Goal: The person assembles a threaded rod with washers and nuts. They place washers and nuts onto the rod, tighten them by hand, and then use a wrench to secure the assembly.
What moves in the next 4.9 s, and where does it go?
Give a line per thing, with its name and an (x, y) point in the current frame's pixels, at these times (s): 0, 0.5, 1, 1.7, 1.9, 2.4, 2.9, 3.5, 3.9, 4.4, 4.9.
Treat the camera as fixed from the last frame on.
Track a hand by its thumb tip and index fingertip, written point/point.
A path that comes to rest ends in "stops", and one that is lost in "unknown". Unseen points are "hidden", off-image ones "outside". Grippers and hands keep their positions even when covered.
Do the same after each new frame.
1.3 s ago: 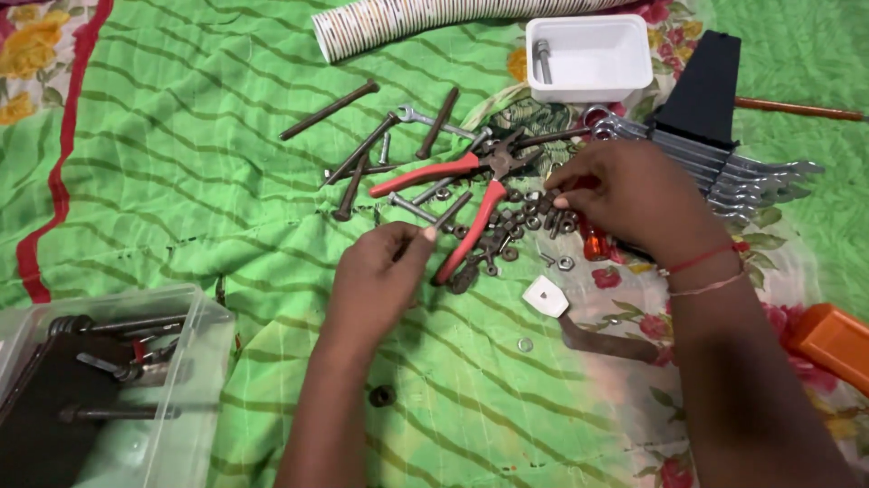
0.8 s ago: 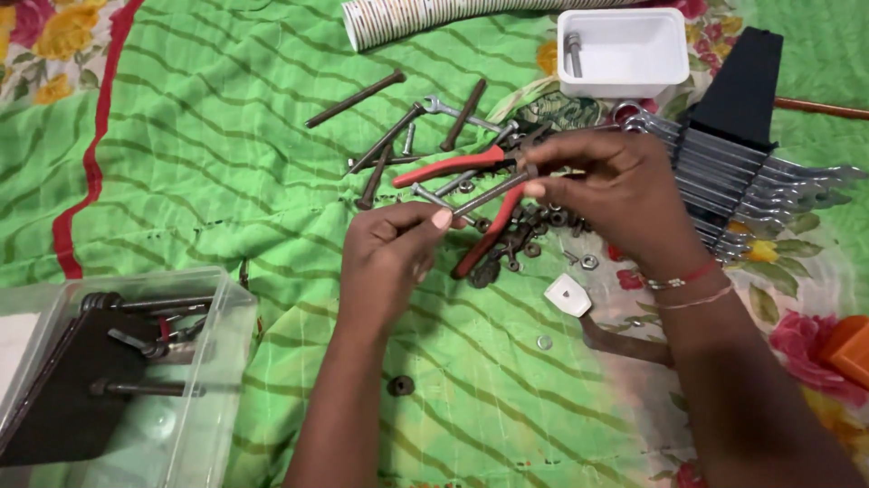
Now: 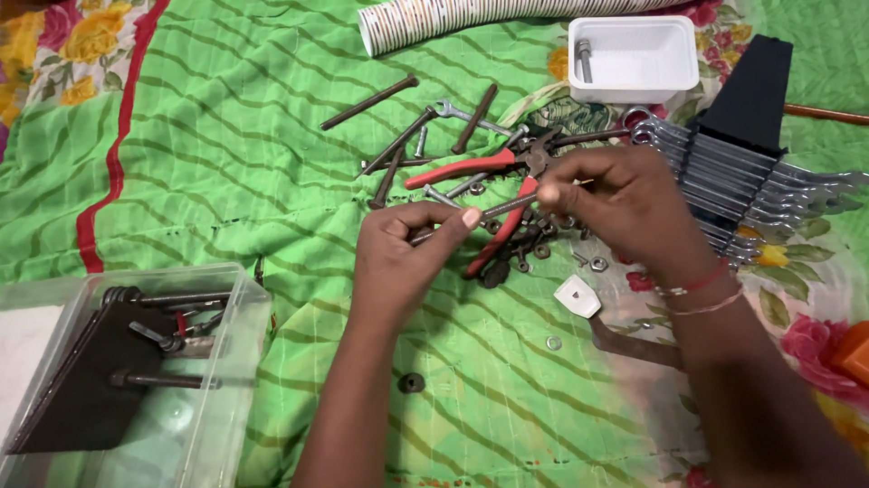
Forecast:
long dark threaded bolt: (486, 214) (486, 211) (466, 190) (451, 186) (449, 189) (454, 195) stops
red-handled pliers: (525, 163) (525, 163) (525, 163) (513, 137) stops
left hand: (470, 221)/(468, 224) (463, 214)/(460, 230) (447, 196)/(449, 215) (427, 190)/(436, 209) (430, 193)/(437, 214) (433, 197)/(440, 216) (432, 199)/(439, 216) (430, 197)/(436, 214) (434, 200)/(437, 215) stops
right hand: (548, 192)/(545, 195) (553, 209)/(537, 227) (609, 128)/(585, 147) (491, 184)/(493, 163) (493, 181)/(497, 164) (506, 159)/(488, 147) (502, 170)/(487, 159) (502, 163)/(489, 146) (500, 171)/(488, 157) (506, 166)/(496, 168) (507, 166)/(492, 159)

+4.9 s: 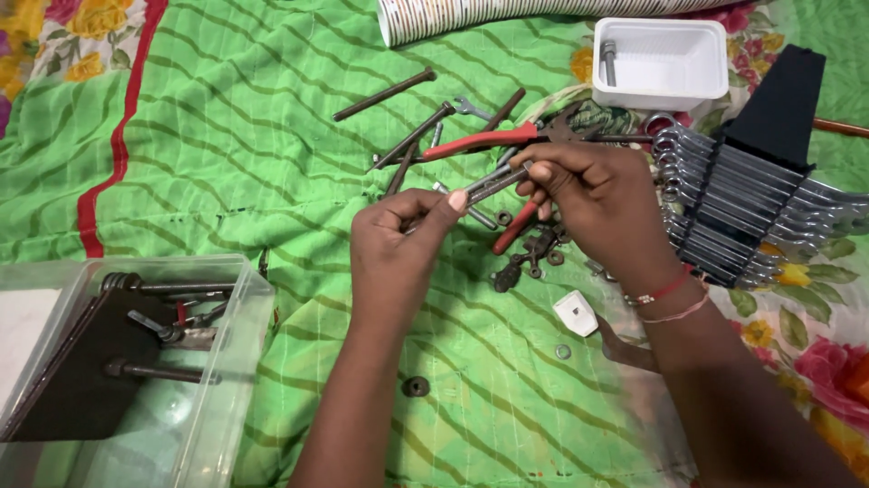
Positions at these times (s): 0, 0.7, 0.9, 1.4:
long dark threaded bolt: (478, 197) (477, 205) (480, 206) (437, 175)
small dark metal nut: (527, 167) (530, 171) (531, 171) (589, 145)
left hand: (461, 200)/(458, 214) (469, 206)/(463, 213) (474, 205)/(463, 212) (412, 180)/(427, 205)
right hand: (533, 167)/(517, 159) (534, 161)/(519, 172) (532, 162)/(521, 184) (609, 142)/(590, 127)

